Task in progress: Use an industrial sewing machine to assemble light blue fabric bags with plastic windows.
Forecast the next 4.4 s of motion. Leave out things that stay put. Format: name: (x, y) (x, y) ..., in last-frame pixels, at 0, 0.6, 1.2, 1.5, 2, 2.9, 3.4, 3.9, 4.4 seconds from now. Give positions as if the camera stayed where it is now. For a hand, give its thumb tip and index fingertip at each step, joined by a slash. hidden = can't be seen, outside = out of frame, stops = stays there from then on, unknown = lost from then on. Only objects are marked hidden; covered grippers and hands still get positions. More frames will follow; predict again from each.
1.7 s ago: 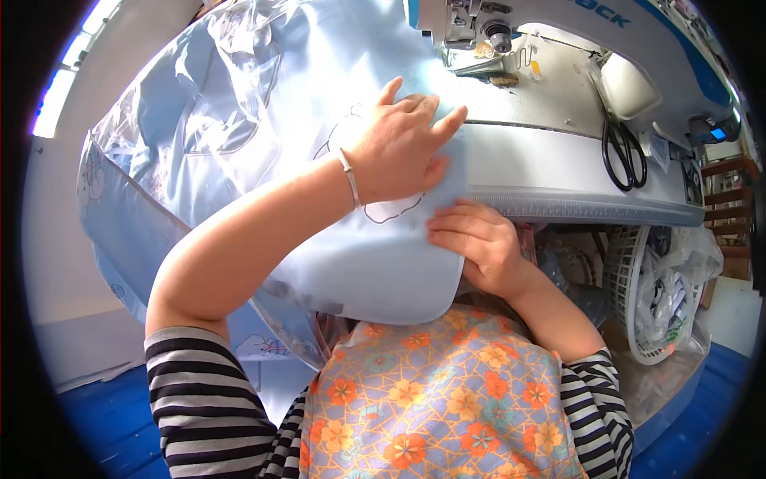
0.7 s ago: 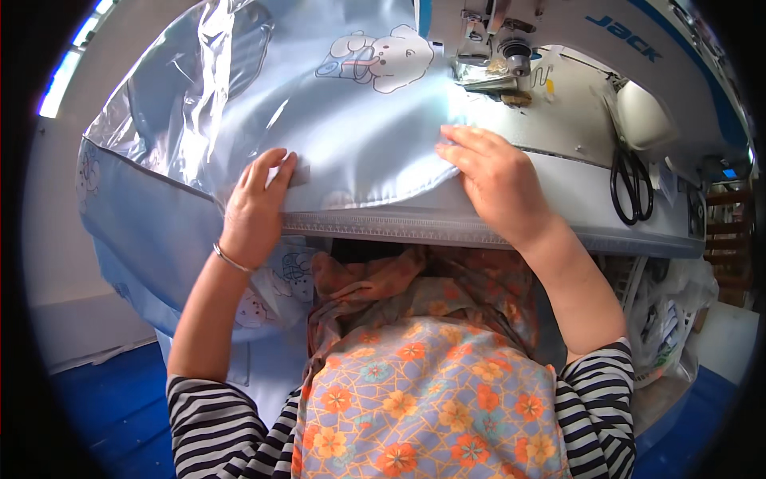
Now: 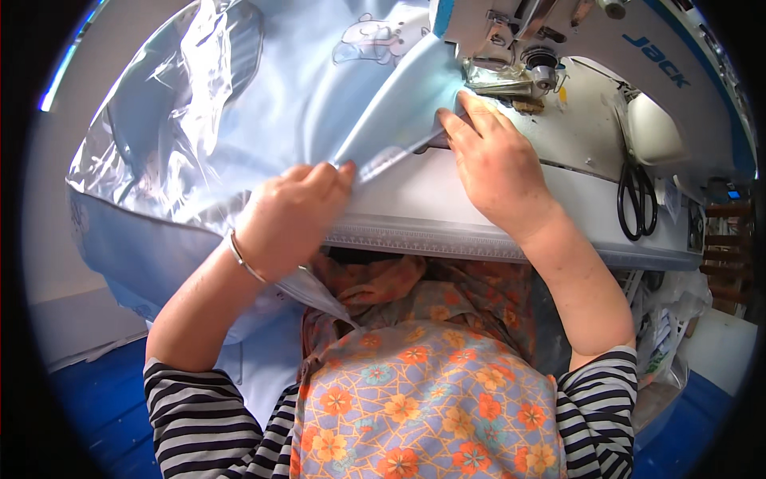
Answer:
large light blue fabric bag with cartoon print: (251, 126) (256, 134) (223, 181) (220, 182) (246, 180) (271, 235) (285, 182) (308, 180) (279, 188)
left hand: (326, 204)/(345, 169) (440, 166)/(440, 164) (136, 219)/(148, 199) unknown
right hand: (463, 143)/(448, 113) (477, 142)/(463, 122) (326, 196)/(301, 178) (262, 210)/(243, 192) (271, 250)/(263, 235) (430, 355)/(405, 353) (440, 299)/(421, 299) (439, 275)/(425, 270) (436, 266)/(421, 264)

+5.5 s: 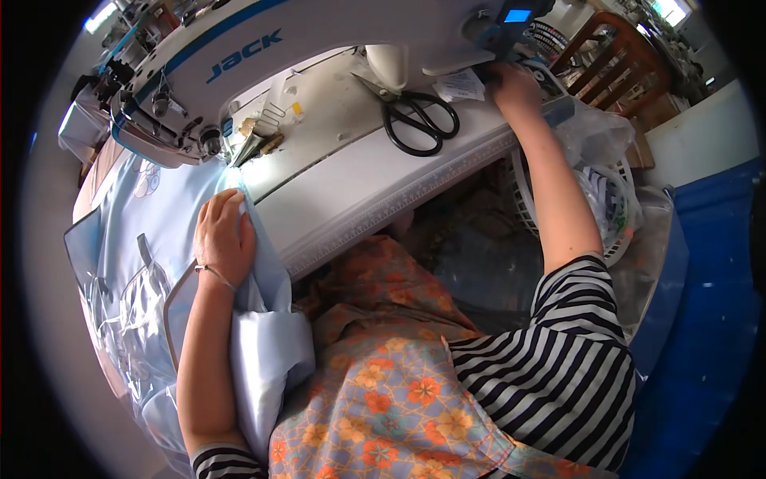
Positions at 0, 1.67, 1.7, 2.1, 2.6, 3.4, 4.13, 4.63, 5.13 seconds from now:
large light blue fabric bag with cartoon print: (174, 269) (177, 302) (177, 302) (181, 308) (182, 307) (177, 300) (210, 336) (140, 344) (177, 305)
short gray strap with black buckle: hidden (249, 182) (239, 178) (236, 167) (224, 176) (205, 192) (205, 176) stops
left hand: (239, 217)/(239, 196) (234, 198)/(238, 187) (226, 194)/(228, 181) (241, 196)/(245, 180) (241, 199)/(244, 190) (239, 216)/(238, 197) (273, 469)/(259, 460) (281, 469)/(301, 459) (110, 335)/(116, 334)
right hand: (496, 76)/(491, 67) (264, 180)/(262, 177) (256, 177)/(254, 175) (250, 169)/(247, 170) (257, 172)/(250, 169) (269, 189)/(256, 180) (272, 295)/(253, 289) (206, 314)/(179, 321) (301, 346)/(287, 343)

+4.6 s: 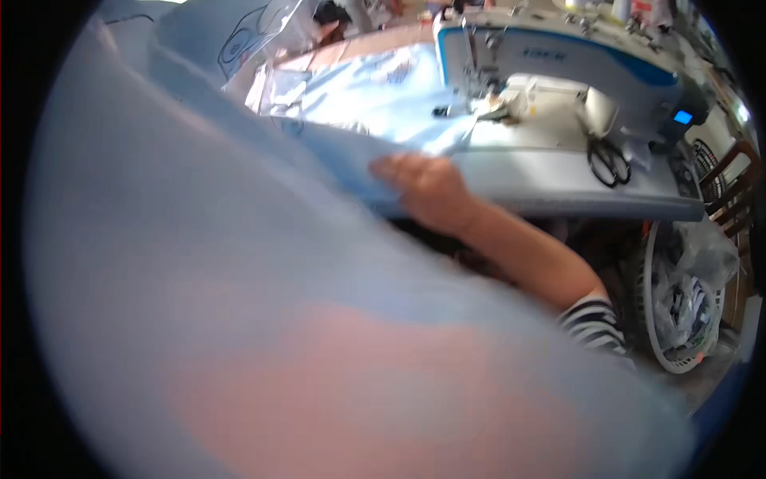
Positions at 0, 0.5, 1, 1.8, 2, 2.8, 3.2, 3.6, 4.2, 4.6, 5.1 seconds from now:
large light blue fabric bag with cartoon print: (311, 168) (341, 183) (328, 217) (316, 223) (306, 221) (331, 223) (332, 223) (329, 215) (351, 211) (335, 212) (335, 213)
left hand: (342, 341)/(361, 351) (249, 164)/(253, 170) (206, 272)/(222, 279) (189, 289)/(190, 273) (189, 284)/(186, 269) (173, 274)/(175, 261) (184, 281)/(189, 270) (161, 264)/(169, 248) (264, 158)/(263, 139) (443, 190)/(430, 183) (453, 180)/(447, 156)
right hand: (402, 183)/(381, 168) (451, 259)/(441, 250) (462, 276)/(446, 262) (453, 206)/(444, 199) (444, 193)/(437, 185) (447, 228)/(434, 210) (465, 224)/(451, 206) (459, 193)/(448, 183) (457, 177)/(440, 168) (463, 176)/(446, 160) (472, 167)/(452, 158)

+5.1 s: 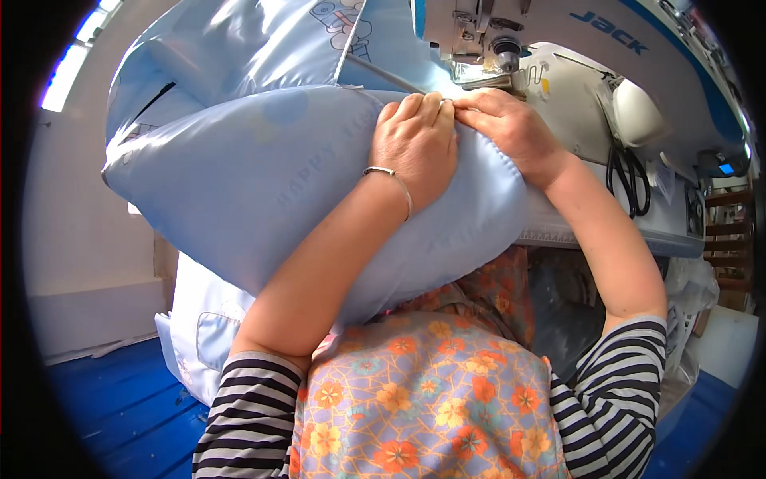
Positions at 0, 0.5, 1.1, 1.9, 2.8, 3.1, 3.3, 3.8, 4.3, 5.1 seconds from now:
large light blue fabric bag with cartoon print: (293, 150) (307, 135) (312, 125) (278, 131) (275, 122) (284, 138) (289, 145) (300, 137) (259, 150) (274, 178)
left hand: (450, 137)/(451, 106) (448, 132)/(446, 100) (427, 117)/(435, 79) (308, 212)/(328, 174) (320, 175)/(344, 145) (354, 220)/(361, 199) (393, 226)/(386, 220) (344, 29)/(325, 22) (204, 184)/(187, 207) (292, 45)/(286, 37)
right hand: (477, 127)/(456, 110) (481, 128)/(463, 112) (476, 131)/(459, 117) (476, 152)/(454, 131) (449, 143)/(437, 122) (452, 143)/(438, 114) (457, 150)/(438, 121) (466, 153)/(443, 135) (386, 259)/(374, 238) (422, 313)/(402, 300)

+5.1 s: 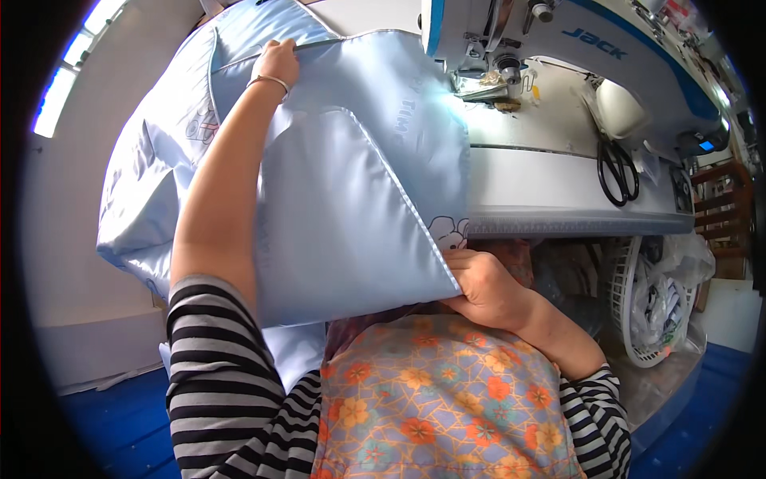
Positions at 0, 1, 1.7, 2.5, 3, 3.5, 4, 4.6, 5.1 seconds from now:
large light blue fabric bag with cartoon print: (293, 174) (293, 155) stops
light blue panel with clear plastic and gray trim: hidden hidden hidden hidden hidden hidden (558, 314) (565, 323) (643, 294)
left hand: (303, 51)/(297, 44) (231, 247)/(238, 230) (297, 241)/(294, 226) (305, 230)/(298, 219) (355, 241)/(354, 236) (386, 270)/(387, 258) (404, 260)/(400, 252) (436, 268)/(442, 258) (569, 293)/(573, 279)
right hand: (438, 295)/(420, 283) (562, 294)/(562, 298) (522, 264)/(525, 253) (673, 306)/(674, 305) (635, 238)/(644, 234) (640, 260)/(640, 251) (582, 332)/(587, 327) (600, 328)/(595, 328) unknown

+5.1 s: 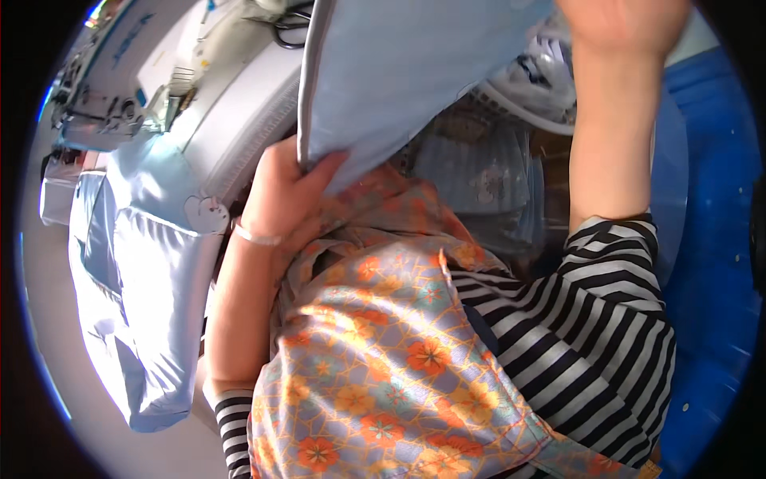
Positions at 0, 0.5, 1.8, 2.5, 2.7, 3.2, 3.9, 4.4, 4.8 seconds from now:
large light blue fabric bag with cartoon print: (144, 269) (144, 269) (87, 271) (93, 324) (93, 324) (99, 322) (153, 337) (175, 335) (257, 370)
light blue panel with clear plastic and gray trim: (401, 72) (84, 237) (192, 288) (191, 289) (192, 283) (195, 288) (143, 241) (172, 264) (189, 265)

